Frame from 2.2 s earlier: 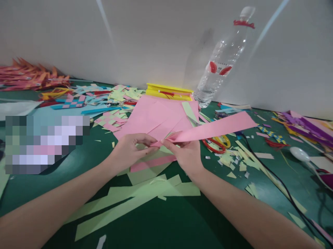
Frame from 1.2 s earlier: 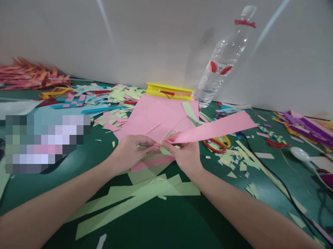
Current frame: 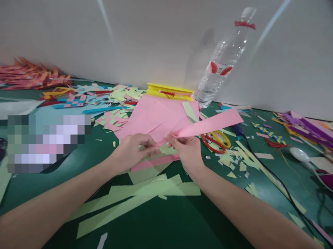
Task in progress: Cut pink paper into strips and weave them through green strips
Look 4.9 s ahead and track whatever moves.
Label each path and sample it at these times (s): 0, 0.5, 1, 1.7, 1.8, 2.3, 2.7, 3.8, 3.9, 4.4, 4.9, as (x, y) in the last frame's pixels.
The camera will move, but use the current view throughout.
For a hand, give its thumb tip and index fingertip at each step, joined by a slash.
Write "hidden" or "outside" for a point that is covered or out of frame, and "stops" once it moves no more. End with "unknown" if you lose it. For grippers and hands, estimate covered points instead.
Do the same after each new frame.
folded pink paper strip: (194, 129) (196, 133) (187, 126) (182, 127) (183, 126) (181, 128) (181, 128) (175, 135) (175, 135) (175, 136) (172, 139)
left hand: (160, 148)/(155, 153) (161, 149)/(159, 151) (160, 148)/(159, 154) (160, 150)/(157, 158) (160, 150)/(157, 158) (160, 151)/(153, 158) (161, 152)/(151, 159) (156, 155)/(148, 161) (157, 156)/(147, 162) (158, 157)/(148, 162) (156, 158)/(149, 165)
right hand: (165, 136)/(167, 142) (164, 138)/(167, 141) (165, 136)/(164, 140) (167, 134)/(170, 141) (170, 132)/(170, 140) (173, 129)/(172, 136) (173, 128)/(173, 136) (187, 120)/(188, 126) (188, 120)/(189, 126) (187, 120)/(190, 127) (191, 118)/(192, 123)

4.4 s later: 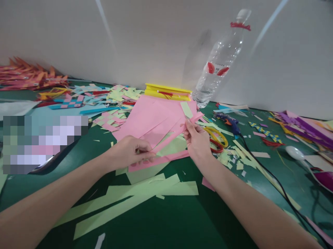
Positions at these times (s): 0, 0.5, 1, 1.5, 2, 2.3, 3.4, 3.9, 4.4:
folded pink paper strip: (173, 136) (170, 139) (169, 135) (160, 125) (141, 119) (136, 131) (148, 126) (148, 147) (148, 149)
red and yellow scissors: (212, 138) (212, 138) (212, 138) (212, 138) (212, 138) (212, 138) (212, 138) (205, 132) (205, 133)
left hand: (156, 157)/(145, 162) (154, 158)/(147, 165) (152, 150)/(147, 158) (139, 127)/(141, 122) (125, 109)/(134, 115) (152, 136)/(152, 138) (117, 113)/(116, 108) (156, 150)/(165, 145) (156, 149)/(159, 150)
right hand: (185, 119)/(187, 127) (189, 118)/(190, 123) (192, 115)/(194, 120) (188, 118)/(190, 121) (175, 130)/(178, 133) (164, 143)/(168, 141) (174, 134)/(178, 140) (200, 127)/(200, 125) (205, 135)/(208, 134)

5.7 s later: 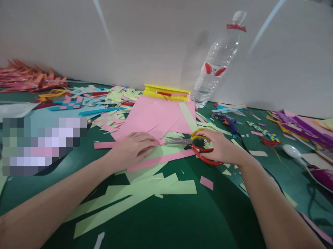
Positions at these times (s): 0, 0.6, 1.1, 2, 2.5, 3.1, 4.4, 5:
folded pink paper strip: (131, 144) (129, 148) (130, 149) (130, 149) (132, 152) (134, 152) (140, 153) (143, 151)
red and yellow scissors: (190, 142) (189, 146) (188, 146) (186, 147) (189, 147) (189, 148) (182, 149) (184, 148)
left hand: (153, 148)/(159, 147) (154, 152)/(161, 146) (158, 158)/(167, 146) (158, 163)/(168, 145) (162, 160)/(171, 145) (152, 150)/(166, 148) (152, 148)/(166, 147) (156, 149)/(169, 146)
right hand: (197, 153)/(193, 138) (196, 154)/(190, 141) (196, 152)/(189, 140) (193, 153)/(187, 142) (196, 154)/(190, 142) (197, 154)/(191, 143) (190, 156)/(184, 145) (192, 154)/(186, 143)

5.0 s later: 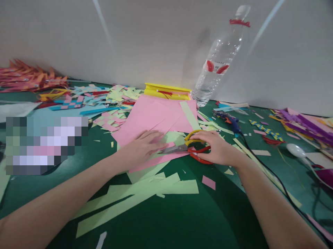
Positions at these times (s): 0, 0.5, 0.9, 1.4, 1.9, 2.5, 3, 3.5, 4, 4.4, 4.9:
folded pink paper strip: (145, 150) (146, 151) (146, 151) (146, 151) (146, 152) (151, 152) (152, 152) (152, 153) (152, 152) (156, 150) (156, 150)
left hand: (157, 149)/(171, 145) (152, 147)/(165, 147) (153, 148)/(165, 148) (154, 147)/(166, 148) (150, 150)/(159, 148) (158, 152)/(168, 150) (156, 151)/(165, 150) (155, 149)/(165, 150) (156, 149)/(158, 150) (155, 152)/(163, 151) (154, 150)/(165, 148)

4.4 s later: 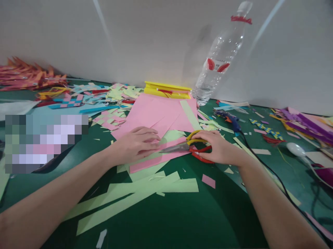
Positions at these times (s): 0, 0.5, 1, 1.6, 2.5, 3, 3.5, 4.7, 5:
folded pink paper strip: (156, 149) (156, 149) (156, 150) (157, 150) (160, 148) (160, 148) (163, 145) stops
red and yellow scissors: (188, 146) (185, 147) (183, 148) (181, 150) (185, 148) (184, 149) (187, 147) stops
left hand: (155, 150)/(163, 149) (154, 149)/(165, 147) (155, 149)/(164, 148) (155, 149)/(163, 149) (154, 148)/(164, 148) (152, 147)/(163, 148) (153, 145)/(162, 143) stops
right hand: (196, 154)/(189, 143) (194, 155)/(186, 144) (191, 155)/(184, 146) (190, 157)/(182, 147) (193, 156)/(186, 145) (193, 155)/(184, 145) (195, 154)/(188, 143) stops

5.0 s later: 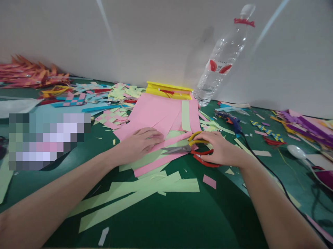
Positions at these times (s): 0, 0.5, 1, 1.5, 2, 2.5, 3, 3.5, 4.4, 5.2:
folded pink paper strip: (166, 143) (166, 143) (167, 146) (166, 146) (166, 151) stops
red and yellow scissors: (190, 148) (189, 147) (186, 149) (184, 148) (185, 151) stops
left hand: (155, 144)/(165, 142) (155, 144)/(165, 141) (158, 146)/(166, 143) (158, 146)/(166, 144) (161, 151)/(171, 149) (162, 150)/(169, 148) (161, 151)/(169, 149) (163, 152)/(168, 146) (156, 151)/(168, 150) (155, 150)/(167, 149)
right hand: (199, 156)/(192, 144) (198, 155)/(190, 142) (194, 157)/(186, 145) (192, 155)/(186, 143) (194, 158)/(186, 147) (191, 159)/(183, 148) (192, 159)/(184, 148) (192, 159)/(184, 148) (195, 159)/(186, 147) (195, 159)/(186, 150)

